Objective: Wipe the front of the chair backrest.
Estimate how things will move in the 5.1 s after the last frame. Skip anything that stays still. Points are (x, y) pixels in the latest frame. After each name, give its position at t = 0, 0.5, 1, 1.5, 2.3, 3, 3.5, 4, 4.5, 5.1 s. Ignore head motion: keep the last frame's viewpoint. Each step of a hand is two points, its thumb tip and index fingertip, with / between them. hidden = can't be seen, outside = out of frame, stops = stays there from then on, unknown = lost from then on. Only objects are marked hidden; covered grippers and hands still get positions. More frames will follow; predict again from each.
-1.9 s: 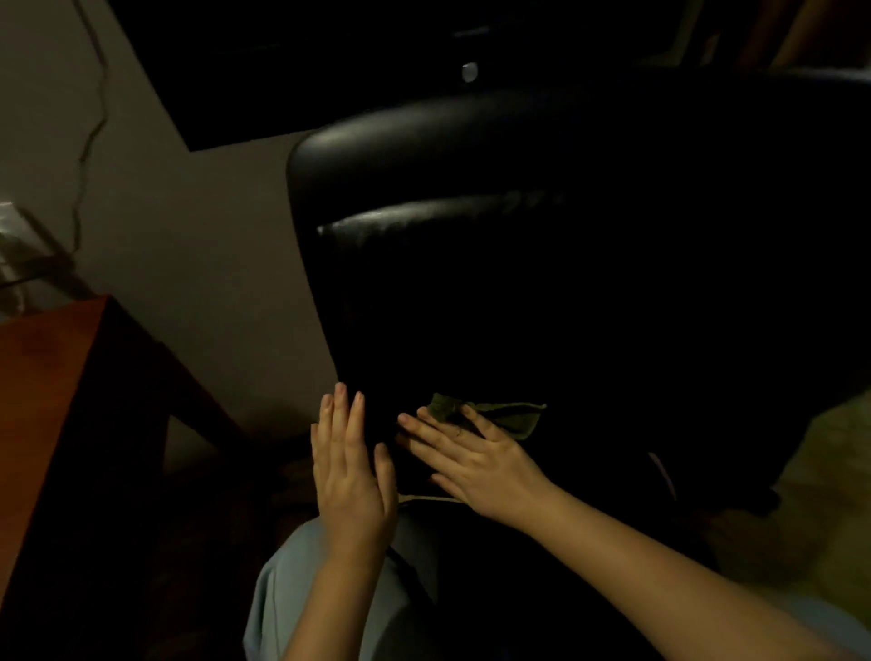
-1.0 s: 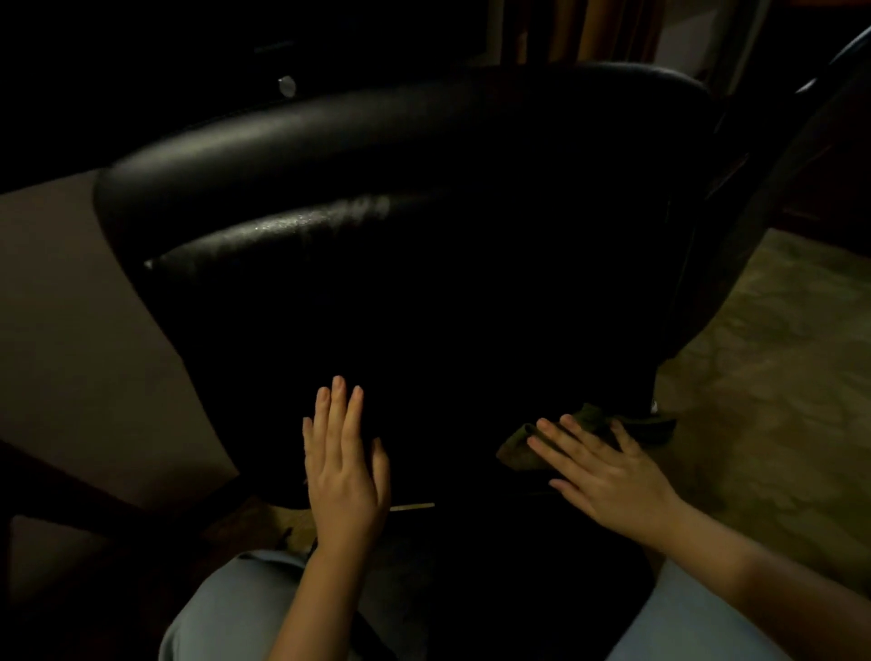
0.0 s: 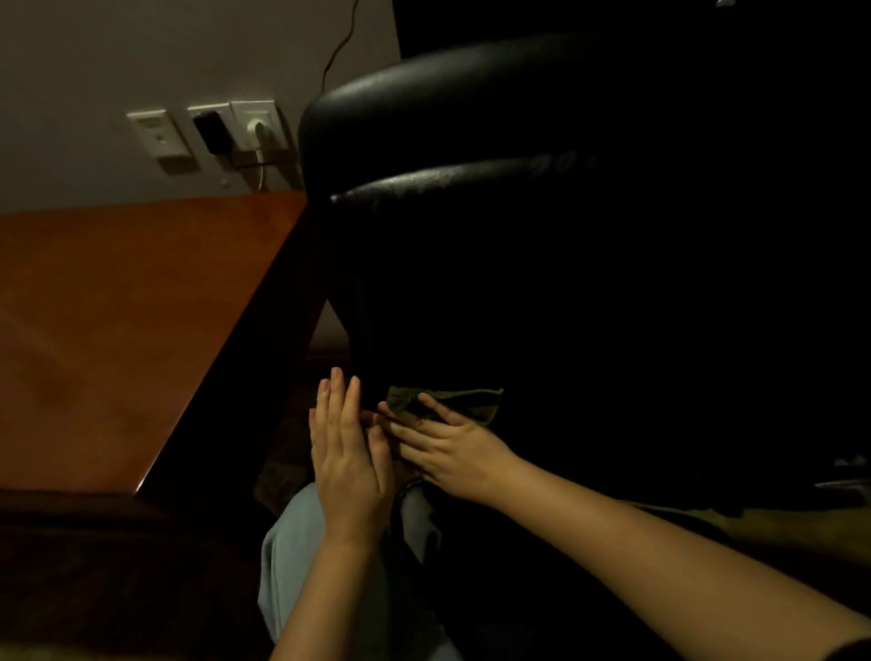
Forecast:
dark green cloth: (435, 410) (671, 462) (796, 515) (823, 383) (456, 428) (746, 554) (771, 544) (557, 398) (552, 268) outside
left hand: (372, 417)/(350, 377) (552, 420)/(552, 367) (622, 435)/(628, 380) (527, 408)/(516, 360) (380, 430)/(366, 390) (598, 466)/(595, 416) (547, 448)/(541, 400) (445, 394)/(435, 352) (463, 355)/(457, 309) (642, 294)/(644, 232)
right hand: (419, 467)/(388, 426) (619, 485)/(588, 451) (783, 528)/(734, 492) (744, 383)/(751, 325) (443, 450)/(419, 425) (780, 598)/(715, 548) (717, 547)/(686, 501) (529, 415)/(483, 387) (520, 292)/(501, 230) outside

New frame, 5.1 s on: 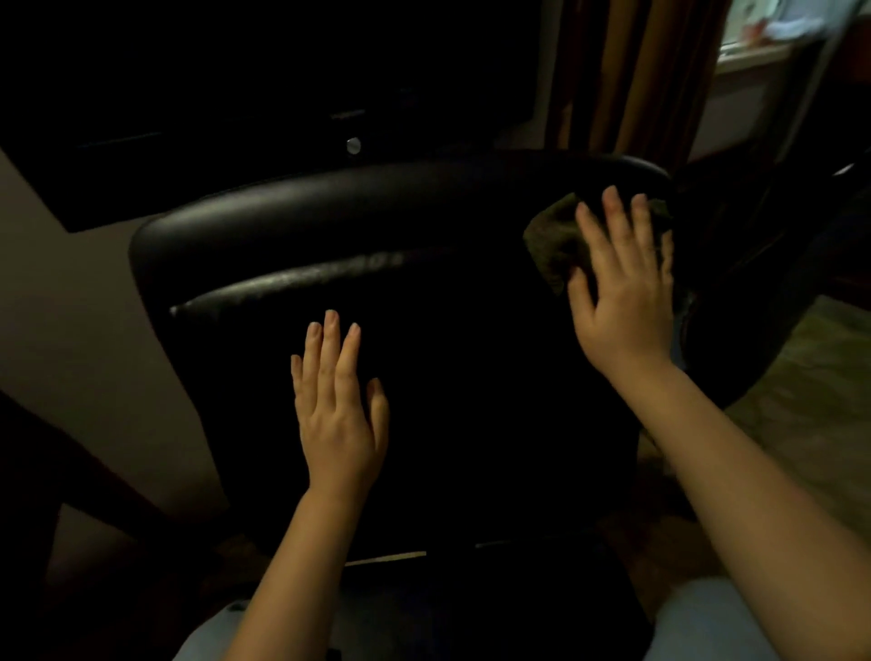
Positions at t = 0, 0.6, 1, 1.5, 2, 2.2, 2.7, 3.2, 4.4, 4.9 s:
dark green cloth: (592, 243) (427, 201) (206, 230) (366, 184) (611, 202) (592, 280) (620, 295) (618, 346) (615, 413) (622, 266)
left hand: (368, 373)/(345, 326) (249, 363)/(214, 319) (108, 374)/(64, 327) (221, 291)/(190, 239) (438, 268)/(426, 218) (477, 305)/(468, 254) (474, 311)/(463, 258) (474, 314)/(464, 263) (475, 351)/(467, 300) (470, 353)/(465, 301)
right hand: (578, 263)/(588, 201) (378, 216)/(367, 157) (136, 268)/(124, 226) (312, 198)/(308, 168) (577, 216)/(574, 156) (571, 305)/(569, 246) (640, 309)/(628, 255) (621, 371)/(626, 324) (663, 423)/(629, 388) (670, 290)/(639, 244)

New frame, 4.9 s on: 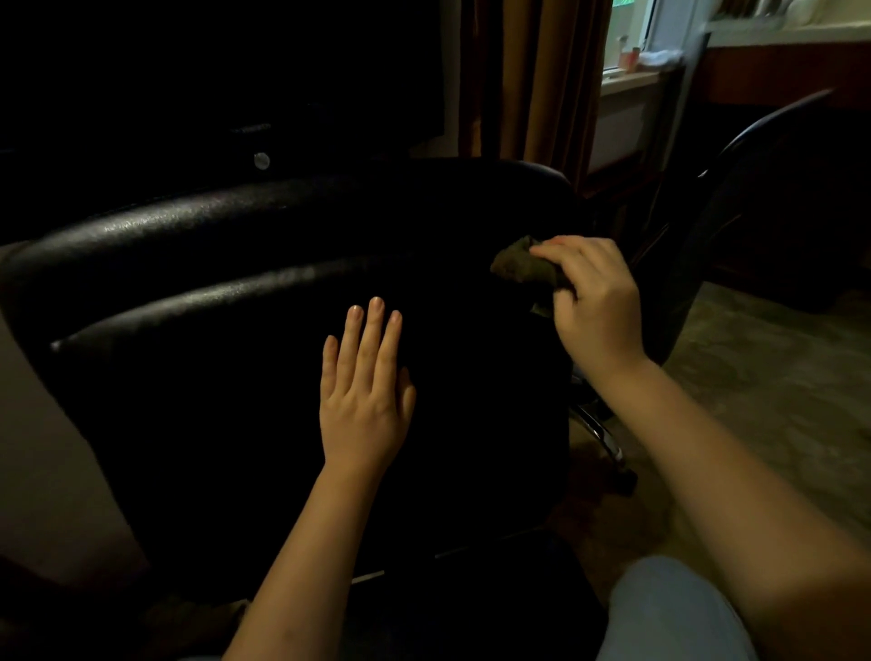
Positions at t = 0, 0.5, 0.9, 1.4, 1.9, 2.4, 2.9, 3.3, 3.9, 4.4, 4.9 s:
dark green cloth: (531, 264) (540, 440) (516, 252) (390, 260) (90, 335) (74, 306) (196, 491) (178, 409) (261, 582) (416, 540) (526, 508)
left hand: (397, 361)/(386, 309) (399, 362)/(388, 312) (389, 376)/(385, 321) (202, 376)/(180, 333) outside outside (43, 493)/(25, 449) (119, 567)/(112, 519) outside/(168, 616) (265, 635)/(235, 588) (380, 560)/(363, 509)
right hand: (575, 283)/(543, 242) (578, 445)/(547, 424) (557, 274)/(530, 226) (385, 277)/(379, 238) (57, 372)/(27, 349) (42, 341)/(20, 324) (154, 543)/(169, 540) (170, 430)/(129, 419) (289, 645)/(275, 632) (469, 592)/(454, 582) (533, 542)/(513, 544)

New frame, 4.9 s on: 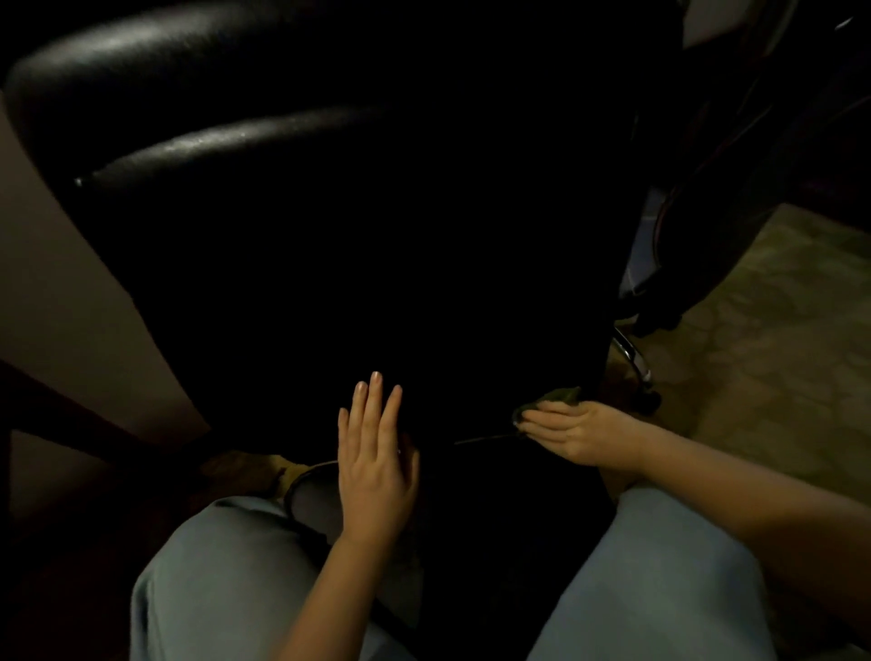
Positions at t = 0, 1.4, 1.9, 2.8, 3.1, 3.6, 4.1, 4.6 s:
dark green cloth: (550, 405) hidden (364, 476) (352, 476) (341, 496) (558, 451) (446, 489) (534, 475)
left hand: (405, 431)/(390, 384) (412, 512)/(390, 471) (307, 509)/(300, 485) (271, 498)/(272, 477) (284, 499)/(285, 485) (371, 514)/(360, 483) (382, 507)/(372, 472) (407, 507)/(385, 481)
right hand: (553, 435)/(533, 435) (527, 460)/(523, 437) (342, 481)/(340, 457) (341, 483)/(330, 465) (318, 521)/(301, 500) (561, 475)/(545, 451) (428, 545)/(403, 510) (491, 492)/(499, 469)

